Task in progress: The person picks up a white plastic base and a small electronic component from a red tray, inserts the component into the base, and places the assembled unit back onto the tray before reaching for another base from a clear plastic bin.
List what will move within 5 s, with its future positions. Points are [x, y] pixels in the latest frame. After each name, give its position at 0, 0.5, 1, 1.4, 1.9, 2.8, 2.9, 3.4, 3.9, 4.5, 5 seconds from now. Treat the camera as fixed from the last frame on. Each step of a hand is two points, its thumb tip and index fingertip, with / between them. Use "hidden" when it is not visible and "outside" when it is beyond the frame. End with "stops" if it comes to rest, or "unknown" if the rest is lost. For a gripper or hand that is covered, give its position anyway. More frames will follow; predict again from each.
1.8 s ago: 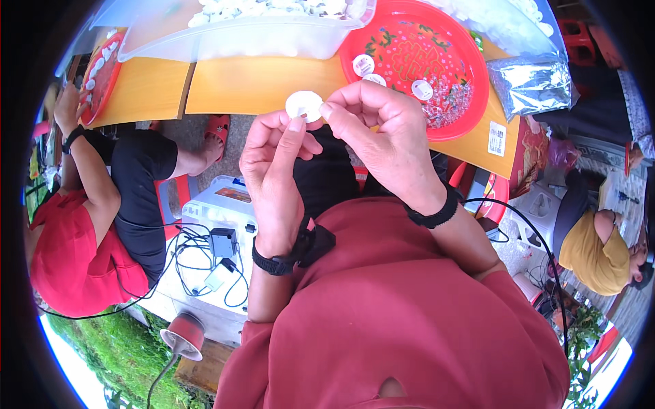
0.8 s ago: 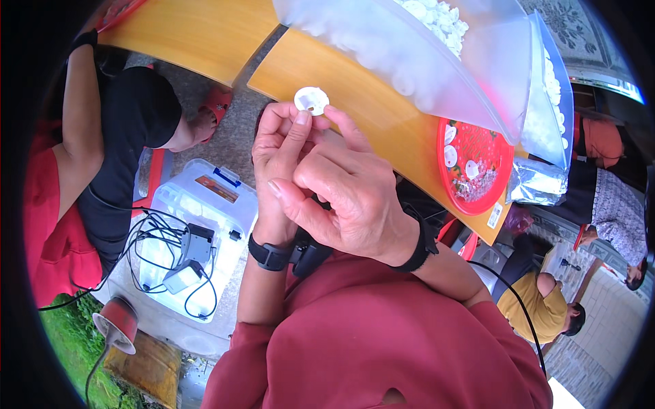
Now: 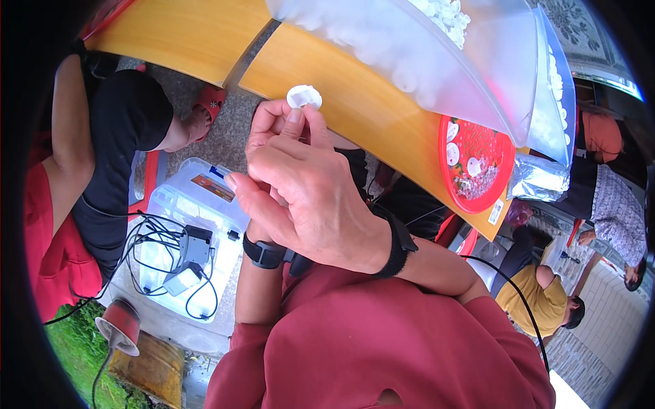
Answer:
white round plastic base with metal insert: [304, 98] [303, 97] [305, 97] [305, 97] [307, 95] [201, 33] [201, 32] [188, 36] [188, 40] [422, 169] [406, 172]
left hand: [291, 103]/[296, 102] [292, 111]/[299, 107] [291, 109]/[297, 104] [287, 106]/[296, 101] [298, 105]/[301, 109] [194, 44]/[200, 51] [194, 44]/[200, 51] [186, 46]/[179, 51] [195, 50]/[182, 44] [387, 176]/[422, 174] [389, 179]/[366, 140]
right hand: [238, 183]/[270, 191] [228, 181]/[246, 175] [220, 174]/[249, 175] [225, 181]/[246, 174] [259, 210]/[282, 201] [363, 224]/[379, 226] [363, 224]/[380, 226] [360, 223]/[375, 223] [360, 223]/[375, 224] [444, 194]/[444, 179] [430, 187]/[425, 177]

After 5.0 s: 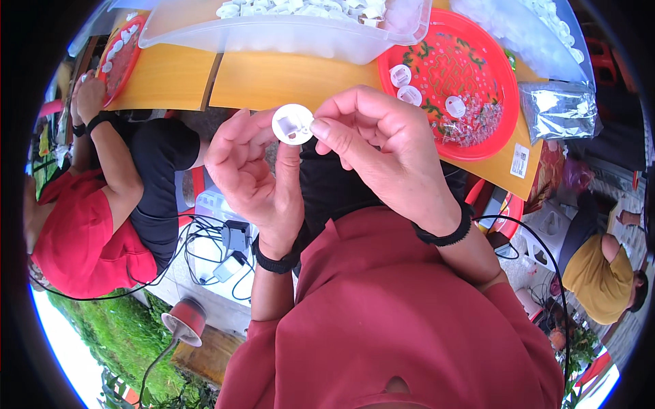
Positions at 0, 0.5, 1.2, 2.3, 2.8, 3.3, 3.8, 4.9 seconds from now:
white round plastic base with metal insert: [293, 124] [292, 129] [297, 130] [303, 129] [309, 123] [196, 74] [198, 59] [190, 60]
left hand: [295, 136]/[237, 114] [292, 137]/[239, 124] [292, 138]/[267, 128] [297, 139]/[282, 130] [305, 136]/[304, 127] [200, 83]/[194, 79] [200, 68]/[193, 63] [319, 110]/[314, 72]
right hand: [319, 128]/[321, 122] [317, 134]/[323, 132] [323, 129]/[325, 134] [323, 131]/[321, 137] [332, 130]/[331, 132] outside outside [355, 86]/[330, 19]

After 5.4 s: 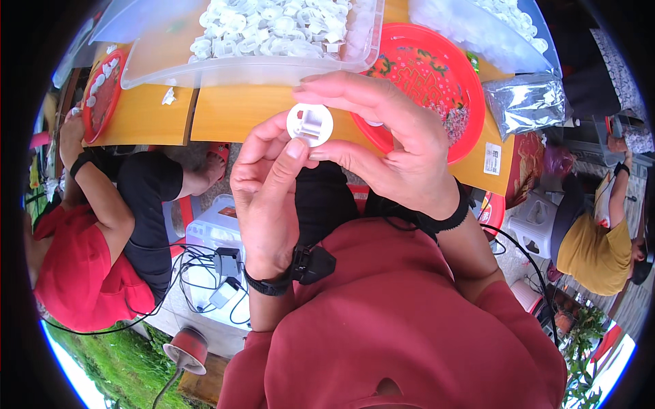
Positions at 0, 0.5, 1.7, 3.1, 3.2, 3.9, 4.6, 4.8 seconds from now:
white round plastic base: [309, 124] [314, 127] [324, 125] [339, 132] [338, 133] [331, 135] [315, 131] [312, 130]
left hand: [292, 142]/[291, 112] [298, 147]/[293, 117] [311, 140]/[306, 115] [322, 150]/[320, 140] [321, 149]/[319, 140] [307, 147]/[311, 136] [299, 149]/[299, 141] [299, 147]/[298, 138]
right hand: [323, 146]/[314, 88] [331, 146]/[324, 94] [338, 146]/[336, 80] [363, 125]/[336, 80] [364, 126]/[334, 80] [360, 131]/[329, 77] [338, 132]/[328, 113] [334, 129]/[324, 113]

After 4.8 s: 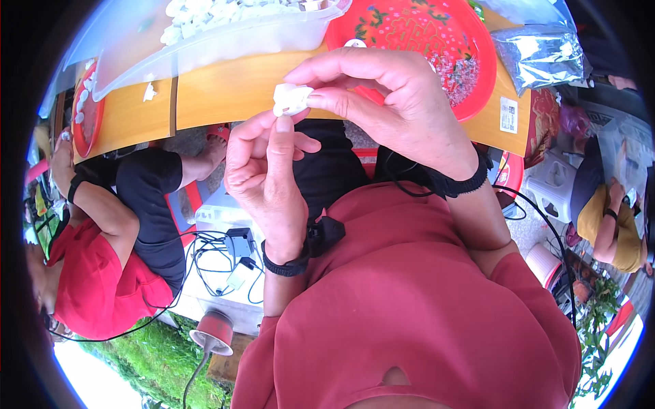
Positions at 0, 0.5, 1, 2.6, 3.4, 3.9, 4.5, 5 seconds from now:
white round plastic base with metal insert: [149, 93] [149, 93] [149, 93] [281, 122] [347, 87] [346, 97] [340, 97] [345, 91]
white round plastic base: [292, 99] [306, 105] [248, 125] hidden hidden hidden [308, 136] [309, 113]
left hand: [281, 121]/[279, 111] [299, 126]/[289, 111] [238, 126]/[240, 105] [248, 134]/[249, 133] [327, 88]/[327, 74] [336, 110]/[324, 91] [272, 110]/[306, 100] [287, 122]/[305, 87]
right hand: [315, 95]/[302, 78] [324, 98]/[308, 84] [274, 96]/[270, 71] [288, 121]/[296, 119] [377, 81]/[372, 92] [391, 113]/[396, 88] [370, 101]/[364, 101] [371, 91]/[363, 96]

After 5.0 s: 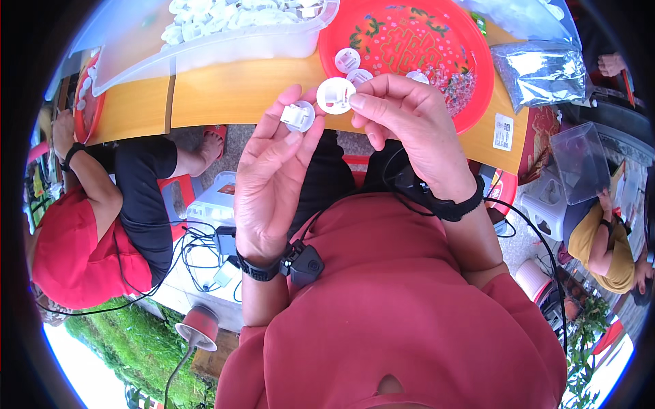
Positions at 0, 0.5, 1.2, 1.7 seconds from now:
white round plastic base: [298, 116] [290, 105] [295, 107] [296, 107]
left hand: [275, 123]/[296, 89] [290, 109]/[310, 104] [300, 111]/[300, 95] [292, 114]/[313, 116]

